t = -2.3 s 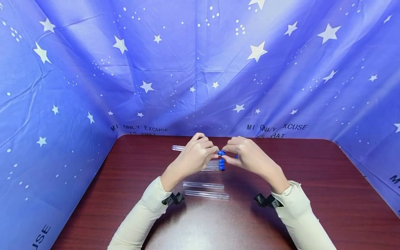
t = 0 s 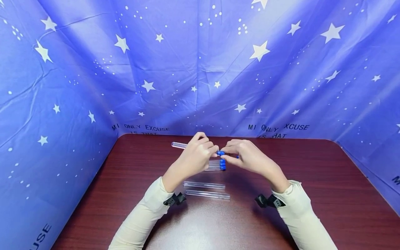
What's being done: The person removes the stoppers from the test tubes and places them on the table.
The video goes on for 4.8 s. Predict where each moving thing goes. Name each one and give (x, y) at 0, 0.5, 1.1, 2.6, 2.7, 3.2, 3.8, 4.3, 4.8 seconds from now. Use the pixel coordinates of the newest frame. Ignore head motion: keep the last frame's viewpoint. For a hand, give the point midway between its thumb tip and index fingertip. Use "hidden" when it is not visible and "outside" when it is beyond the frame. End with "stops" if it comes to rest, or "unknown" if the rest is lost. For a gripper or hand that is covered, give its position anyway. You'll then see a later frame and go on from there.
clear test tube: (196, 149) (194, 150) (192, 149) (198, 152) (198, 152) (201, 149) (202, 152) (203, 154) (203, 157)
blue stopper: (221, 153) (219, 152) (217, 150) (224, 155) (224, 155) (228, 153) (229, 151) (228, 153) (234, 154)
left hand: (221, 153) (218, 153) (216, 151) (226, 156) (226, 155) (229, 152) (229, 154) (228, 155) (225, 160)
right hand: (227, 157) (226, 156) (223, 150) (231, 158) (232, 159) (234, 156) (236, 153) (236, 155) (242, 155)

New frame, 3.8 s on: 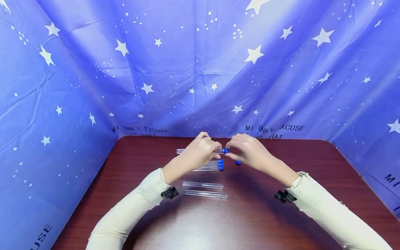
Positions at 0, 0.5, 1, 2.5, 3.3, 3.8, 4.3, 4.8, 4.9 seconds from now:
clear test tube: (200, 151) (201, 154) (201, 157) (204, 175) (204, 178) stops
blue stopper: (226, 151) (225, 152) (231, 153) (237, 158) (237, 157) (237, 157) (237, 157) (236, 158) hidden
left hand: (226, 153) (225, 155) (223, 159) (225, 177) (226, 179) stops
right hand: (232, 153) (233, 154) (239, 155) (245, 167) stops

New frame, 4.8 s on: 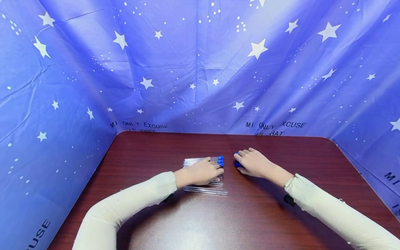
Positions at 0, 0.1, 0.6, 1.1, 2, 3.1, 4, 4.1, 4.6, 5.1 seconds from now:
clear test tube: (202, 165) (202, 165) (202, 165) (202, 165) (202, 167) (202, 161) (202, 155) stops
left hand: (225, 178) (225, 177) (224, 171) (215, 165) (215, 167) (221, 167) (224, 156) stops
right hand: (244, 164) (244, 164) (238, 163) (229, 167) (230, 170) (229, 167) (231, 162) stops

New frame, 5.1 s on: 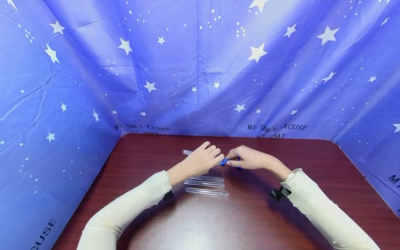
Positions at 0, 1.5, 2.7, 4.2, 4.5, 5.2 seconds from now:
right hand: (232, 165) (231, 162) (229, 154) (230, 161) stops

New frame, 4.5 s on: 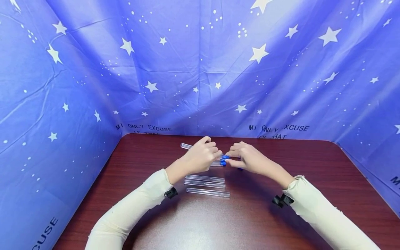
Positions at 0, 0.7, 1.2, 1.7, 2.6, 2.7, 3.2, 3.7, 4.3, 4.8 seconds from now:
right hand: (231, 162) (231, 161) (230, 157) (229, 154) (231, 160) (231, 160) (230, 158) (230, 156) (232, 154) (232, 152)

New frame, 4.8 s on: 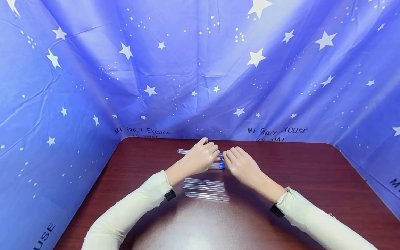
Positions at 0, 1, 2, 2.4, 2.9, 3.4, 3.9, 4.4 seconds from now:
right hand: (231, 155) (229, 161) (232, 165) stops

